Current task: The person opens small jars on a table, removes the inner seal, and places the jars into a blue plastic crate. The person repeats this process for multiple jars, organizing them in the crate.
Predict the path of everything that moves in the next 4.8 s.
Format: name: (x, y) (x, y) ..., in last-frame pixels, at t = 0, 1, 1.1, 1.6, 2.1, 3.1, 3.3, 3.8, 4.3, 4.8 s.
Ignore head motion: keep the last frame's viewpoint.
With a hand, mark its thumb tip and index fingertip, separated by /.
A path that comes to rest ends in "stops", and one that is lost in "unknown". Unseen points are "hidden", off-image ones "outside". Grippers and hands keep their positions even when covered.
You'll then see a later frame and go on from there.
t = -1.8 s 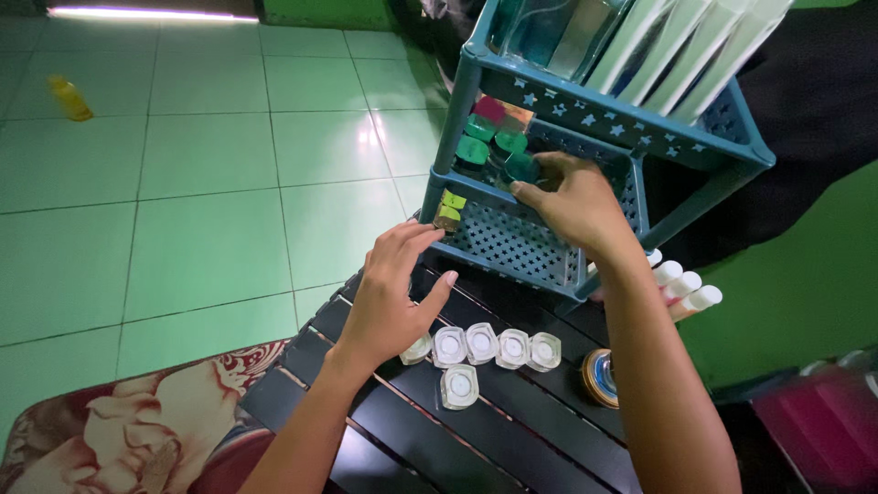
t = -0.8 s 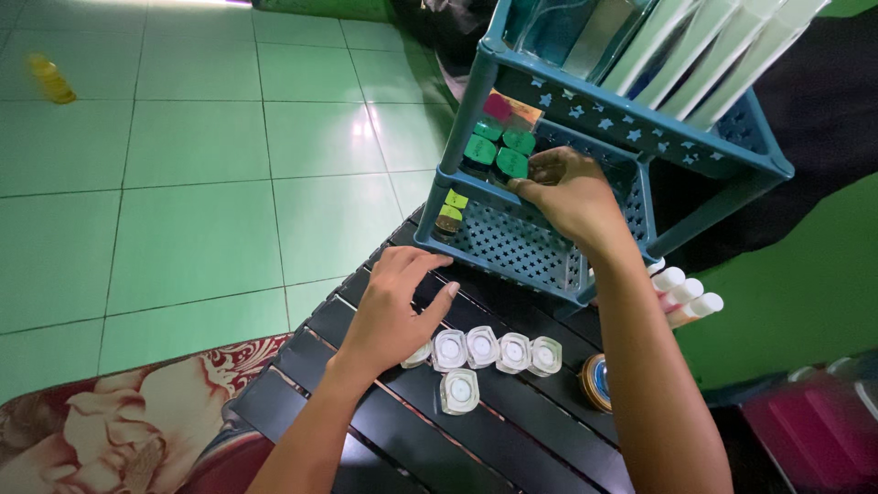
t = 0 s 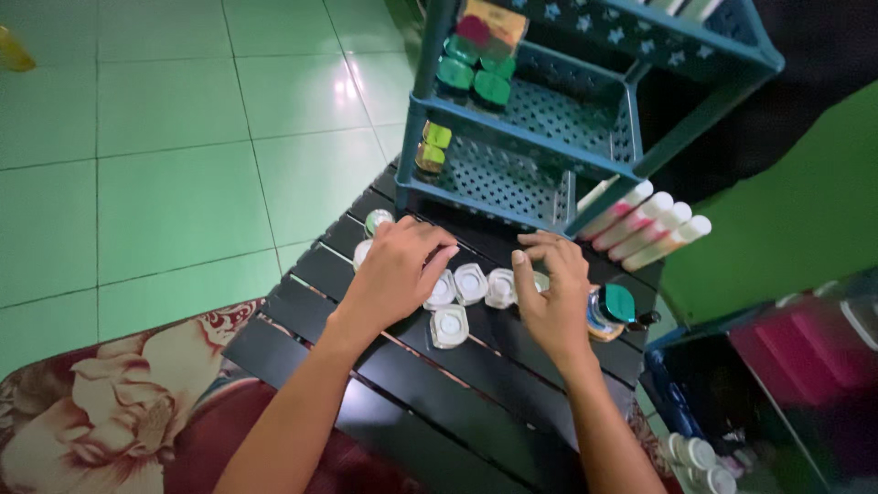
clear square cosmetic jar: (449, 327) (450, 336) (455, 335) (499, 303) (487, 304) (493, 308) (484, 305) (474, 295) (487, 291) (482, 285)
left hand: (453, 253)/(449, 249) (462, 276)/(449, 275) (462, 277)/(450, 273) (496, 326)/(495, 263) (494, 337)/(495, 275) (488, 329)/(494, 280) (495, 331)/(494, 280) (481, 321)/(496, 271) (488, 317)/(497, 269) (479, 292)/(487, 265)
right hand: (517, 256)/(524, 259) (428, 359)/(454, 319) (434, 355)/(464, 319) (540, 281)/(504, 278) (532, 281)/(489, 280) (481, 300)/(479, 294) (517, 282)/(481, 298) (496, 297)/(490, 275) (523, 281)/(505, 296) (495, 312)/(508, 263)

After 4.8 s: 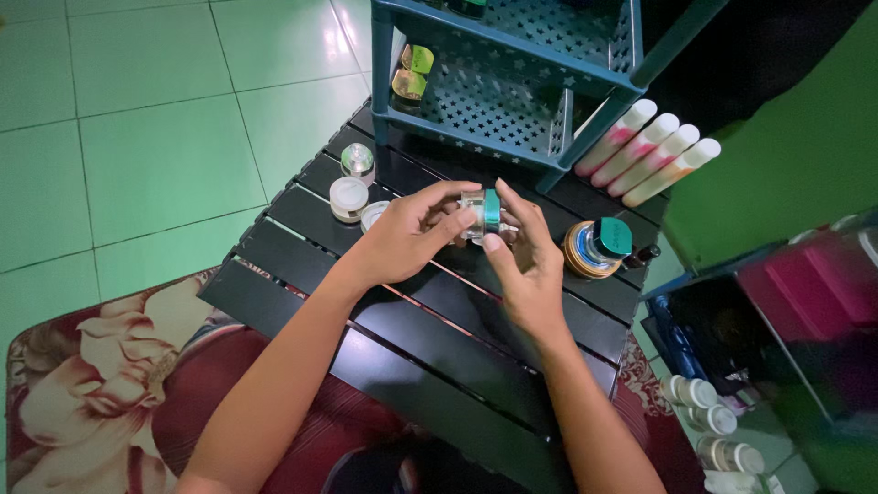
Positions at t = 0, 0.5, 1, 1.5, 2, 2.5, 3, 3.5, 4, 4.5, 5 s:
clear square cosmetic jar: (472, 213) (462, 198) (465, 209) (465, 207) (464, 191) (454, 183) (458, 184) (455, 183) (458, 187) stops
teal square jar lid: (491, 211) (502, 214) (510, 220) (506, 225) (504, 214) (507, 216) (501, 217) (496, 213) (508, 219) stops
left hand: (469, 219)/(478, 192) (450, 211)/(456, 172) (463, 236)/(473, 181) (455, 231)/(472, 173) (466, 224)/(462, 160) (455, 212)/(455, 154) (458, 214)/(455, 155) (457, 211)/(453, 155) (464, 218)/(455, 159) (469, 225)/(455, 167) (455, 218)/(461, 164)
right hand: (486, 239)/(499, 186) (523, 229)/(526, 186) (539, 224)/(516, 193) (537, 225)/(507, 197) (537, 214)/(507, 198) (534, 212)/(512, 207) (533, 217)/(508, 208) (526, 218)/(505, 208) (540, 217)/(507, 192) (540, 209)/(507, 196) (538, 219)/(502, 189)

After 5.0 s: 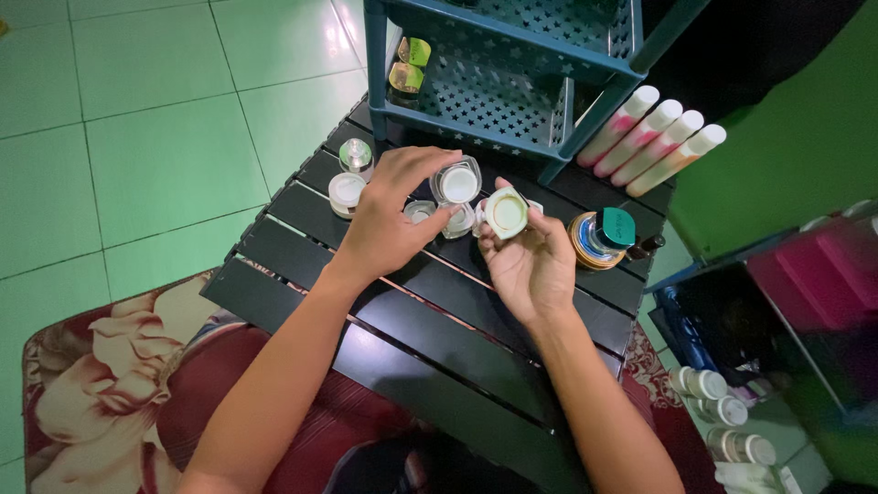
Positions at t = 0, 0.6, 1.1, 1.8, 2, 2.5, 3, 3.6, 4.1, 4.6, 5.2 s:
clear square cosmetic jar: (456, 182) (456, 184) (454, 188) (457, 185) (456, 188) (455, 196) (466, 202) (470, 203) (463, 209) (468, 211) (477, 214)
teal square jar lid: (506, 211) (510, 213) (511, 214) (510, 216) (510, 214) (513, 199) (493, 205) (490, 205) (482, 213) (487, 212) (499, 216)
left hand: (452, 211)/(456, 155) (459, 214)/(453, 156) (457, 215)/(453, 159) (457, 215)/(453, 158) (461, 216)/(453, 161) (463, 222)/(447, 170) (462, 230)/(465, 169) (466, 225)/(469, 169) (459, 212)/(457, 192) (463, 224)/(471, 186) (473, 246)/(483, 187)
right hand: (537, 210)/(501, 181) (542, 206)/(498, 186) (537, 206)/(494, 196) (537, 206)/(490, 193) (537, 205)/(491, 193) (500, 224)/(527, 173) (487, 233)/(506, 180) (481, 236)/(496, 184) (475, 245)/(486, 197) (480, 242)/(495, 185) (485, 238)/(495, 191)

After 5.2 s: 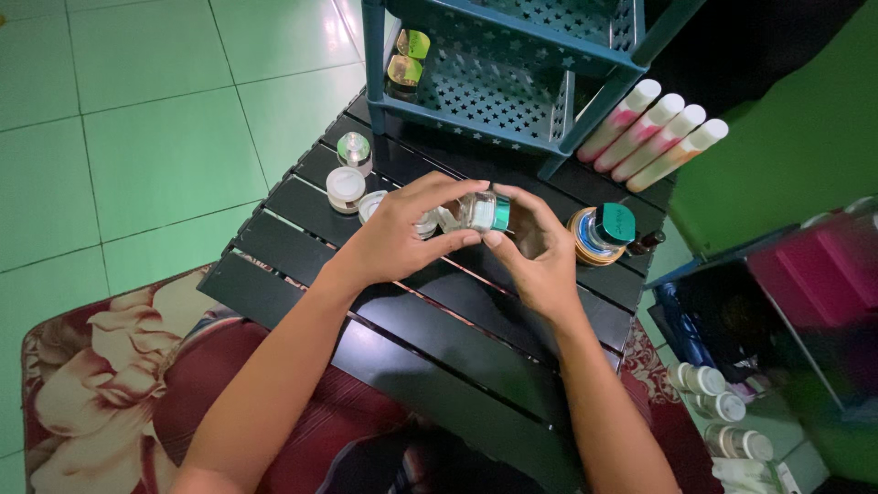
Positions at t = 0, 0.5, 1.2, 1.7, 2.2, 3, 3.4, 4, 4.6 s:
clear square cosmetic jar: (479, 211) (472, 208) (471, 209) (476, 214) (486, 208) (482, 204) (477, 206) (481, 207) (549, 55)
teal square jar lid: (501, 213) (491, 212) (489, 213) (500, 213) (496, 205) (485, 199) (479, 199) (479, 198) (558, 46)
left hand: (475, 243)/(486, 183) (468, 224)/(472, 176) (469, 228)/(474, 180) (475, 250)/(489, 192) (469, 225)/(484, 174) (467, 227)/(467, 156) (478, 233)/(463, 179) (465, 238)/(465, 181) (464, 120)/(466, 83)
right hand: (487, 235)/(498, 188) (482, 243)/(495, 184) (488, 242)/(494, 183) (491, 235)/(492, 191) (479, 234)/(507, 186) (481, 228)/(506, 188) (464, 233)/(497, 179) (463, 233)/(493, 177) (529, 95)/(578, 26)

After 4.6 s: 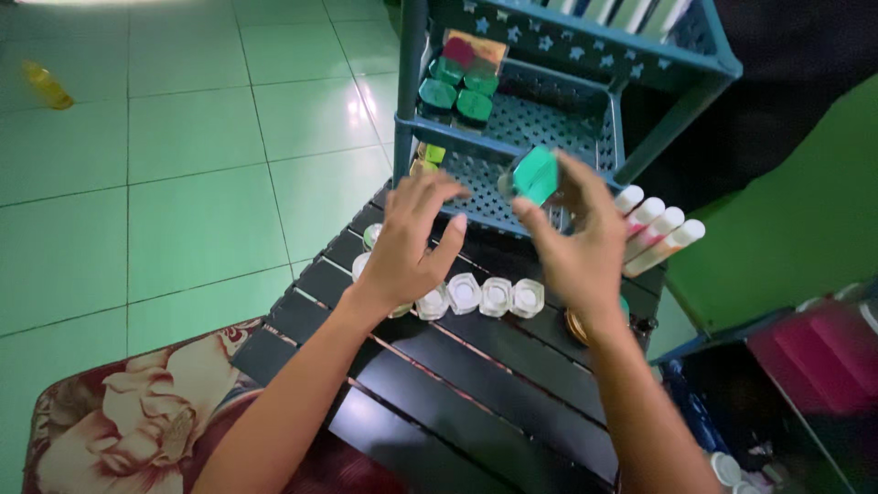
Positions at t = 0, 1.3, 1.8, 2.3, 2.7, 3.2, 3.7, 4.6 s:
clear square cosmetic jar: (530, 180) (501, 111) stops
teal square jar lid: (536, 174) (505, 98) stops
clear square cosmetic jar: (527, 298) (527, 298) (527, 298) (527, 298) (527, 298) (527, 298) (510, 297) (469, 295)
left hand: (461, 223)/(463, 194) (477, 165)/(465, 114) (477, 166)/(465, 109) (449, 242)/(445, 202) (363, 251)/(403, 231) (372, 251)/(411, 241) (422, 275)/(441, 265) (473, 320)/(468, 259)
right hand: (517, 204)/(555, 153) (510, 127)/(522, 93) (523, 117)/(546, 76) (511, 234)/(520, 240) (474, 294)/(472, 273) (412, 331)/(422, 271) (502, 317)/(508, 273) (506, 281)/(471, 273)

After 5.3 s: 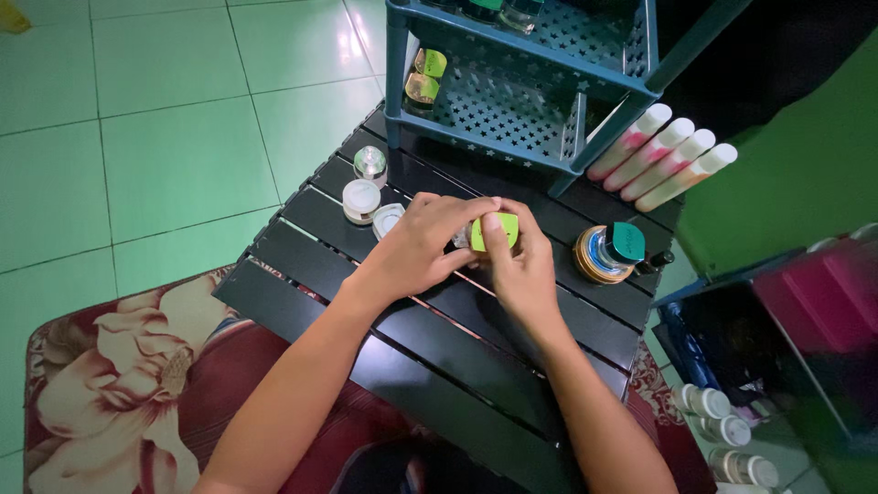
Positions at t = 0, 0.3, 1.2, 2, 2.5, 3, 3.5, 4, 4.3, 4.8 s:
clear square cosmetic jar: (484, 236) (479, 238) (476, 224) (481, 223) (479, 225) (470, 209) (467, 207) (471, 206) (469, 210) (465, 212)
lime-gold square jar lid: (497, 231) (490, 235) (497, 227) (499, 224) (493, 220) (524, 208) (521, 215) (527, 218) (527, 232) (499, 242)
left hand: (479, 258)/(493, 204) (475, 260)/(495, 202) (483, 244)/(482, 196) (482, 239)/(482, 201) (481, 243)/(482, 202) (472, 239)/(465, 181) (468, 233)/(462, 182) (476, 234)/(463, 177) (476, 233)/(457, 183) (469, 235)/(456, 186)
right hand: (491, 218)/(485, 204) (520, 212)/(485, 207) (514, 215)/(485, 231) (506, 223)/(502, 224) (490, 237)/(497, 191) (546, 217)/(538, 179) (552, 219)/(516, 184) (559, 224)/(528, 184) (532, 231)/(524, 196) (496, 250)/(488, 214)

